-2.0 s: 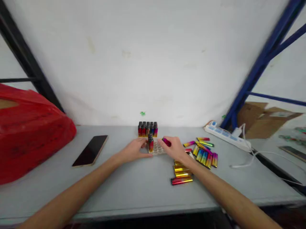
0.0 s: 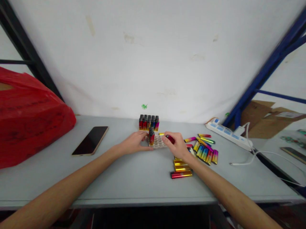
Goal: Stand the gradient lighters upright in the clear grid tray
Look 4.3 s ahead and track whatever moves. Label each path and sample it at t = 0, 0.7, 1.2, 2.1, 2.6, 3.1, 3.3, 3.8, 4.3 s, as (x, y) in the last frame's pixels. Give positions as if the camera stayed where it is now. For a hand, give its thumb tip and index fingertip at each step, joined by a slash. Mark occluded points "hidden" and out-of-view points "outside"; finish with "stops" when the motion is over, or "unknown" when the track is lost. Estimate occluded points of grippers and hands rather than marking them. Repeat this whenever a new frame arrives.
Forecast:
magenta-gold gradient lighter: (170, 139) (162, 138) (156, 139) (156, 142) (156, 137) (168, 136) (173, 135) (173, 136) (165, 131)
left hand: (153, 149)/(148, 141) (149, 132)/(146, 134) (159, 139)/(155, 137) (158, 142)/(159, 144) (158, 138)/(157, 138) (143, 127)/(143, 138) (141, 127)/(140, 137) (143, 131)/(140, 137) (144, 134)/(146, 132)
right hand: (161, 137)/(167, 144) (158, 133)/(156, 137) (158, 134)/(158, 135) (157, 136)/(157, 138) (155, 135)/(153, 134) unknown

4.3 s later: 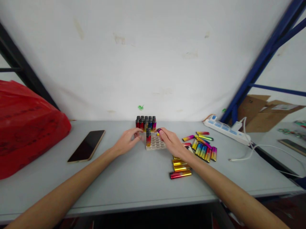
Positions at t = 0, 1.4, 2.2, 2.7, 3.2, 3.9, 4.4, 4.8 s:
clear grid tray: (156, 143) (152, 146) (153, 146) (157, 147) (157, 147) (158, 150) stops
magenta-gold gradient lighter: (160, 132) (145, 144) stops
magenta-gold gradient lighter: hidden hidden (169, 128) (168, 132) (166, 134) (156, 137) stops
left hand: (142, 136)/(144, 133) (152, 152)/(150, 136) (147, 151)/(146, 136) (150, 153)/(150, 136) (150, 153)/(150, 137) (152, 156)/(151, 141) stops
right hand: (159, 132)/(157, 138) (153, 140)/(157, 144) (168, 124)/(169, 126) (160, 130)/(167, 138) (159, 133)/(164, 139) (153, 137)/(157, 140) (158, 139)/(158, 136) (193, 137)/(186, 134)

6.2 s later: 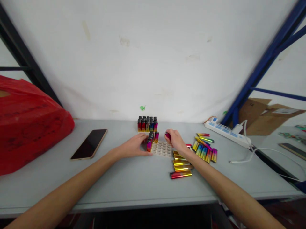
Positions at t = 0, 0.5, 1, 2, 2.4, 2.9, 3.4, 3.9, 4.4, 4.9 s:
clear grid tray: (161, 149) (161, 149) (161, 150) (155, 143) (157, 145) (161, 147) (161, 147) (160, 148) (159, 148) (159, 150)
magenta-gold gradient lighter: (168, 135) (165, 132) (158, 139) (154, 137) stops
silver-gold gradient lighter: hidden hidden hidden hidden hidden (175, 136) (171, 125) (165, 133) (163, 137) (159, 142)
red-gold gradient lighter: (181, 174) (181, 174) (181, 174) (177, 146) (179, 152) stops
left hand: (152, 156)/(152, 139) (153, 156)/(152, 139) (152, 156)/(152, 139) (147, 149)/(147, 135) (149, 151)/(148, 138) (154, 154)/(149, 143) stops
right hand: (165, 129)/(169, 140) (162, 132)/(162, 136) (156, 137)/(160, 142) (174, 146)/(174, 137) (186, 140)/(186, 140) (178, 138)/(179, 137) (171, 122)/(169, 124) (160, 132)/(167, 141) (159, 136)/(164, 143) (155, 138)/(161, 143)

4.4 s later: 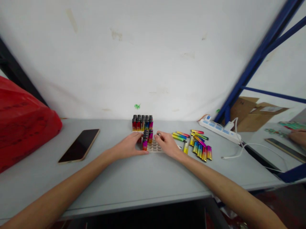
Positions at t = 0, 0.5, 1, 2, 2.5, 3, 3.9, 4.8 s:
silver-gold gradient lighter: (159, 135) (154, 141) (152, 140) (150, 140) (150, 140) (150, 140) (150, 140) hidden
red-gold gradient lighter: hidden hidden hidden (173, 126) (164, 131) (164, 128) (165, 133) (152, 142)
right hand: (154, 135)/(159, 142) (151, 137)/(156, 142) (148, 141)/(152, 140) (170, 127)/(170, 124) (162, 130)/(163, 128) (162, 127)/(161, 128) (164, 126)/(163, 139) (150, 142)/(152, 140)

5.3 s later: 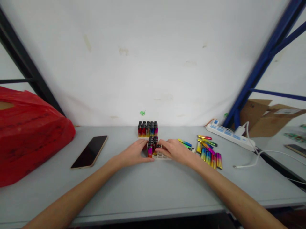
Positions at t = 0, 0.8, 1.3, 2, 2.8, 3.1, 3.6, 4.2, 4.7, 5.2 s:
blue-gold gradient lighter: (185, 142) (185, 142) (186, 139) (173, 134) (172, 141) (174, 134) (173, 139) (173, 141) (163, 153) (156, 151)
right hand: (155, 150)/(158, 147) (155, 148)/(159, 144) (185, 139)/(182, 137) (170, 137)/(170, 133) (167, 137)/(168, 143) (168, 132)/(167, 139) (166, 138)/(172, 145) (165, 140)/(171, 147) (158, 145)/(165, 153) (152, 154)/(158, 153)

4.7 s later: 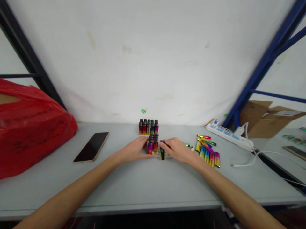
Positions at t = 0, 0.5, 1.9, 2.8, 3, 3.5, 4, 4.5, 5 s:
blue-gold gradient lighter: (163, 151) (156, 149) (152, 147) stops
green-gold gradient lighter: (187, 145) (187, 145) (171, 131) (170, 136) (171, 139) (172, 139) (170, 136) (161, 140) (162, 140)
right hand: (158, 143)/(164, 151) (152, 151)/(158, 151) (171, 131)/(172, 130) (167, 130)/(167, 138) (168, 132)/(173, 144) (168, 132)/(173, 144) (169, 130)/(163, 137) (162, 139)/(162, 136) (163, 140)/(163, 138)

